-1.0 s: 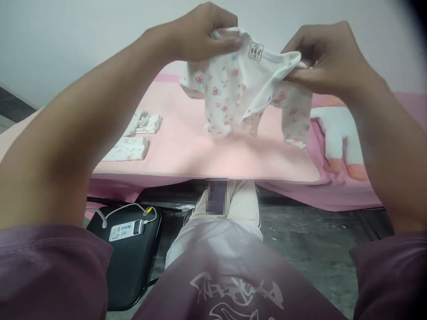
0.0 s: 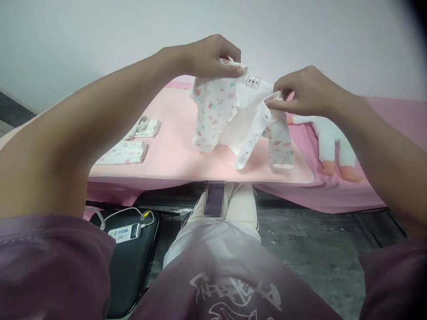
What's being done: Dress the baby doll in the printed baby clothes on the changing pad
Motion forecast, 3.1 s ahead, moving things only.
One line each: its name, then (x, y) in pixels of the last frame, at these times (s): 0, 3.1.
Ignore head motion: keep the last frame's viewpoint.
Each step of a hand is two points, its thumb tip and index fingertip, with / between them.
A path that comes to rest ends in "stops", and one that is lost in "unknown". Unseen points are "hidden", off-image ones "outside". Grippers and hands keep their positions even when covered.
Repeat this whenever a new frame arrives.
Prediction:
white baby shirt with pink print: (242, 117) (211, 79)
left hand: (242, 71)/(228, 77) outside

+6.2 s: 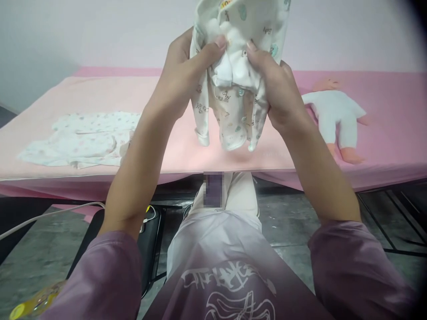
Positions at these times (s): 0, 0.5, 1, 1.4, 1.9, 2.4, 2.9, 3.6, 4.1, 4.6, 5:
white baby shirt with green print: (235, 71) (233, 70) (233, 74) (219, 81) (212, 122) (213, 121) (211, 116) (218, 119) (215, 115) stops
left hand: (233, 42)/(230, 47) (249, 18)/(251, 57) (219, 39)/(225, 63) (168, 15)/(164, 62) (196, 105)/(188, 105) (183, 98)/(177, 98) (207, 100)/(206, 98) (228, 91)/(231, 97) (222, 107)/(224, 102) (203, 133)/(201, 130) (209, 131)/(208, 130)

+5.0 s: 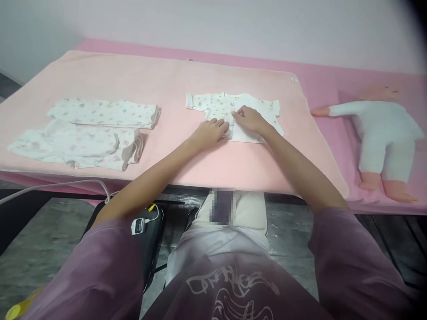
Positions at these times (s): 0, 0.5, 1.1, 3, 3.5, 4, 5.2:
white baby shirt with green print: (234, 117) (234, 121) (233, 116) (233, 116) (235, 108) (234, 111) (241, 118)
left hand: (227, 136)/(225, 134) (215, 110)/(213, 117) (199, 128)/(196, 114) (198, 102)/(185, 101) (200, 93)/(191, 92) (189, 83)/(186, 88) (228, 215)/(232, 212)
right hand: (231, 113)/(236, 117) (222, 102)/(228, 104) (197, 108)/(193, 96) unknown

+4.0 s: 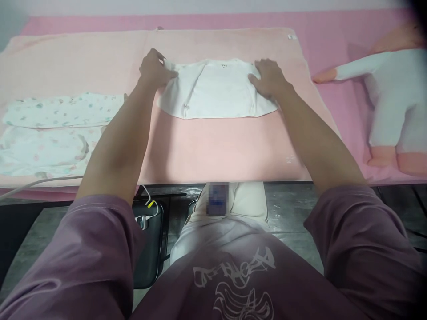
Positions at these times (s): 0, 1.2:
white baby shirt with green print: (219, 89) (216, 98)
left hand: (160, 59)/(157, 66) (215, 216)/(221, 210)
right hand: (250, 71)/(263, 73) (249, 210)/(247, 212)

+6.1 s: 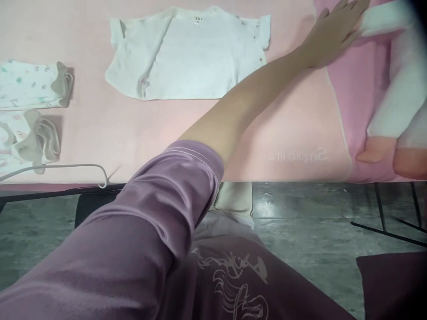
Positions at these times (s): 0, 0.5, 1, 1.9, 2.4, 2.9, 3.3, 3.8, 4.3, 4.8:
white baby shirt with green print: (190, 55) (190, 55) (190, 55) (190, 55) (190, 55) (190, 55) (190, 55) (190, 55) (148, 67) (151, 69)
baby doll with white body: (408, 71) (363, 36) outside (216, 30) (216, 27) (215, 28) (216, 27) (211, 31) (209, 29) (212, 54)

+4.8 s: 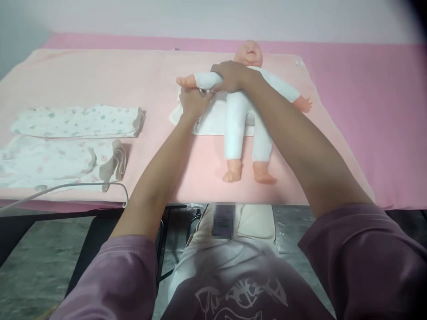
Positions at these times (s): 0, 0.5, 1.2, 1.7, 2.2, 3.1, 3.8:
white baby shirt with green print: (216, 114) (216, 112) (216, 110) (213, 110) (211, 110) (253, 114) (252, 112)
baby doll with white body: (246, 102) (250, 93) (248, 95) (247, 104) (246, 101) (227, 99) (221, 102)
right hand: (212, 92)/(211, 77) (219, 80)/(227, 71) (213, 83)/(224, 77) (212, 74)/(221, 73) (263, 91)/(267, 77) (246, 109)/(251, 109) (262, 95)/(266, 96)

